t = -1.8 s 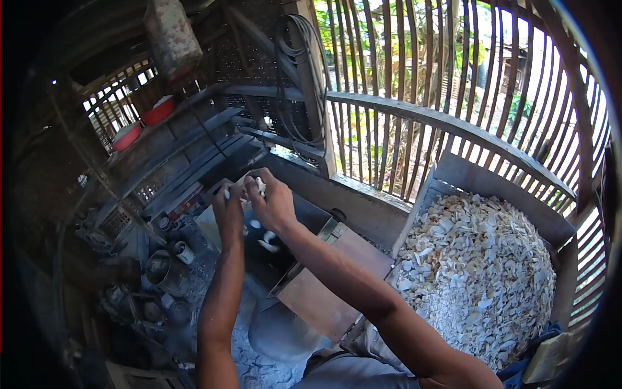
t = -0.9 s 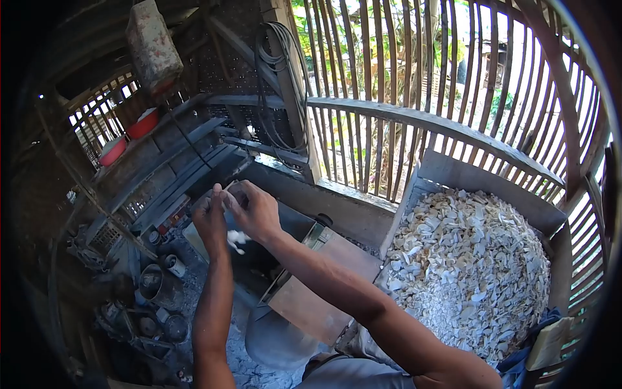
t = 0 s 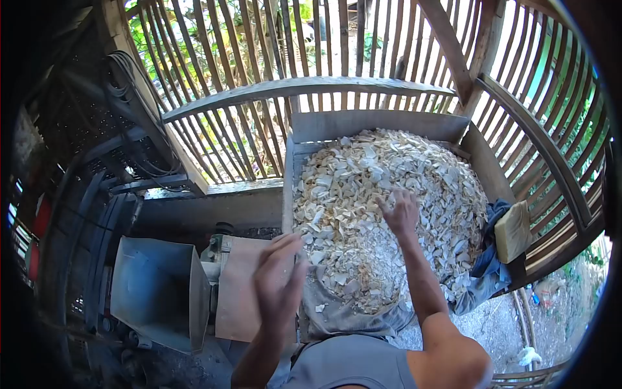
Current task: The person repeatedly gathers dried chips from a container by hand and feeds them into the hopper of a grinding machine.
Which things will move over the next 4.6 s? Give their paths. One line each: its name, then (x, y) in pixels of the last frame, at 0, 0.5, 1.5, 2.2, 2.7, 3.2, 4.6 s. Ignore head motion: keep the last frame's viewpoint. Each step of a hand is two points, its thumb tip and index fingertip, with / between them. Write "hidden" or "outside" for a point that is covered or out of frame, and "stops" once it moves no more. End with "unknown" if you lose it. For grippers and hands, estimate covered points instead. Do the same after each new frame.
handful of dried white chips: hidden hidden (358, 233) (354, 226) (267, 194) (125, 263) (124, 270)
left hand: (306, 263)/(299, 246) (345, 219)/(334, 206) (346, 225)/(345, 221) (341, 221)/(338, 215) (245, 192)/(235, 182) (102, 262)/(106, 258) (114, 263)/(115, 263)
right hand: (378, 200)/(392, 188) (350, 218)/(360, 201) (356, 232)/(367, 221) (353, 227)/(362, 214) (259, 196)/(272, 166) (119, 260)/(124, 246) (134, 274)/(127, 257)

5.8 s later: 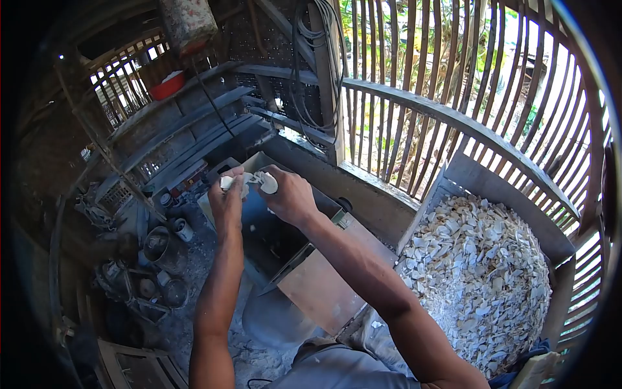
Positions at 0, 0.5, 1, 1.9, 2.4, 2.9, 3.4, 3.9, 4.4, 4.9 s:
handful of dried white chips: hidden hidden hidden hidden hidden hidden (466, 294) (475, 295) (477, 297) (473, 267)
left hand: (240, 175)/(242, 170) (246, 180)/(246, 173) (242, 181)/(245, 175) (401, 285)/(405, 268) (460, 271)/(456, 261) (444, 299)/(442, 280) (461, 278)/(461, 280) (471, 291)/(470, 283) (476, 293)/(475, 282) (472, 264)/(469, 250)
right hand: (258, 191)/(264, 176) (269, 199)/(263, 177) (269, 196)/(264, 173) (475, 298)/(489, 296) (466, 293)/(489, 287) (454, 338)/(488, 316) (460, 300)/(479, 285) (475, 300)/(484, 291) (479, 303)/(488, 294) (476, 275)/(486, 262)

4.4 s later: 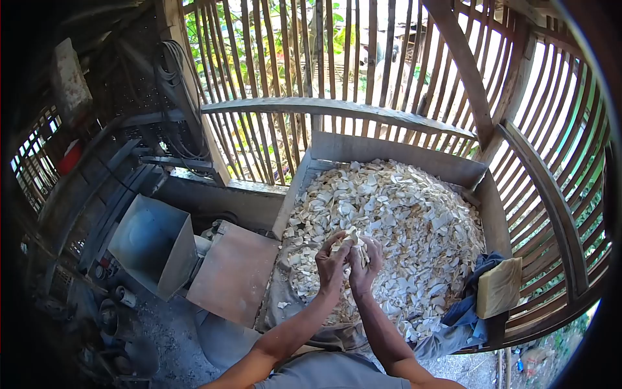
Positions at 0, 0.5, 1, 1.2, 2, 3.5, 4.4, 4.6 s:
handful of dried white chips: (351, 246) (312, 220) (131, 195) (126, 220) (127, 229) (127, 237) stops
left hand: (348, 242)/(344, 234) (310, 218)/(305, 207) (118, 188)/(117, 182) (115, 215)/(116, 213) (124, 229)/(123, 224) (130, 239)/(127, 230) stops
right hand: (354, 251)/(361, 239) (316, 225)/(323, 210) (129, 196)/(131, 179) (122, 220)/(127, 206) (131, 236)/(133, 220) (144, 244)/(133, 224) (143, 242)/(134, 227) (141, 239)/(137, 226)

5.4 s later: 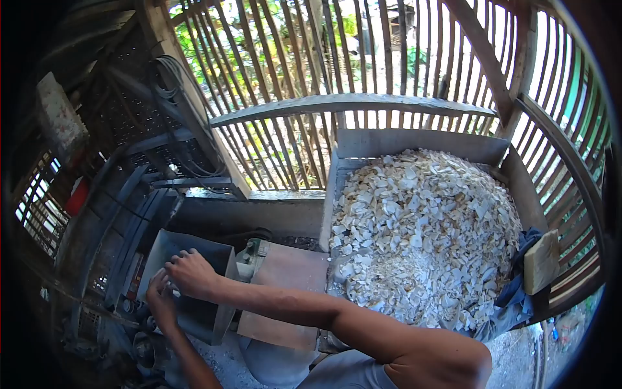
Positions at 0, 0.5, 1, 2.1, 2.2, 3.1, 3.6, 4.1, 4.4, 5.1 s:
handful of dried white chips: hidden hidden hidden (414, 260) (416, 257) (412, 255) (411, 260) (406, 275) (409, 267) (414, 267)
left hand: (166, 287)/(164, 271) (159, 308)/(151, 289) (382, 320)/(365, 276) (400, 251)/(405, 248) (403, 251)/(408, 248) (405, 251)/(405, 245) (402, 253)/(403, 253) (396, 266)/(390, 258) (399, 259)/(398, 254) (410, 260)/(408, 262)
right hand: (178, 283)/(174, 270) (371, 260)/(384, 243) (394, 301)/(426, 267) (407, 270)/(426, 248) (411, 263)/(424, 248) (415, 255)/(416, 247) (415, 256)/(417, 250) (410, 271)/(428, 252) (408, 264)/(416, 254) (422, 257)/(416, 258)

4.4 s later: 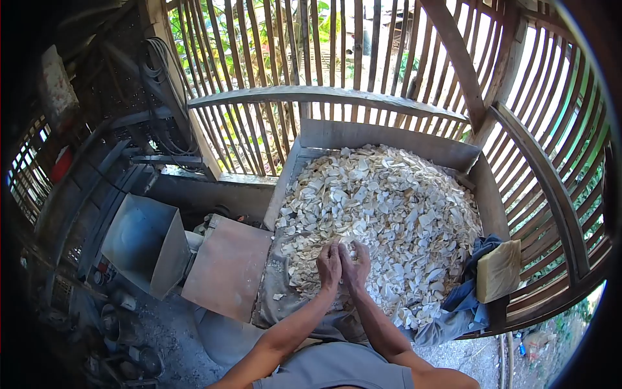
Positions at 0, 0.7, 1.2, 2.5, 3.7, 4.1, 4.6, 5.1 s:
handful of dried white chips: (345, 253) (347, 252) (274, 215) (128, 239) hidden hidden hidden hidden
left hand: (335, 244)/(337, 240) (344, 245)/(342, 247) (272, 207)/(269, 210) (128, 230)/(127, 238) (124, 230)/(123, 213) (326, 237)/(319, 226) (339, 244)/(341, 237) (345, 233)/(351, 231)
right hand: (342, 249)/(353, 241) (355, 243)/(350, 244) (280, 201)/(277, 199) (126, 230)/(135, 225) (339, 229)/(352, 218) (335, 222)/(349, 202) (363, 268)/(373, 241) (353, 243)/(370, 231)

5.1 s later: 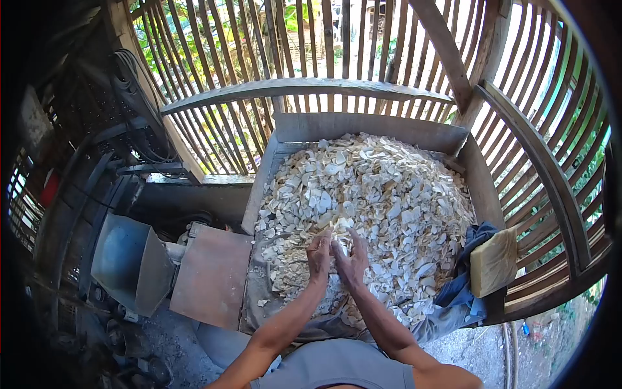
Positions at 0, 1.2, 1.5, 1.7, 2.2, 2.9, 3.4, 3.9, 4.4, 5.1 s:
handful of dried white chips: (338, 240) (325, 237) (270, 215) (161, 202) (111, 247) (108, 258) (109, 260) (107, 265) (107, 267) hidden
left hand: (324, 233)/(331, 231) (314, 228)/(317, 225) (257, 209)/(259, 202) (138, 191)/(146, 183) (97, 246)/(100, 248) (108, 258)/(107, 256) (110, 259)/(111, 258) (108, 265)/(110, 265) (109, 262)/(111, 270) (120, 267)/(119, 262)
right hand: (332, 245)/(350, 230) (334, 230)/(336, 226) (280, 207)/(283, 197) (157, 187)/(163, 173) (103, 245)/(115, 233) (114, 262)/(111, 240) (114, 266)/(115, 247) (111, 268)/(108, 248) (115, 268)/(111, 252) (202, 234)/(207, 213)

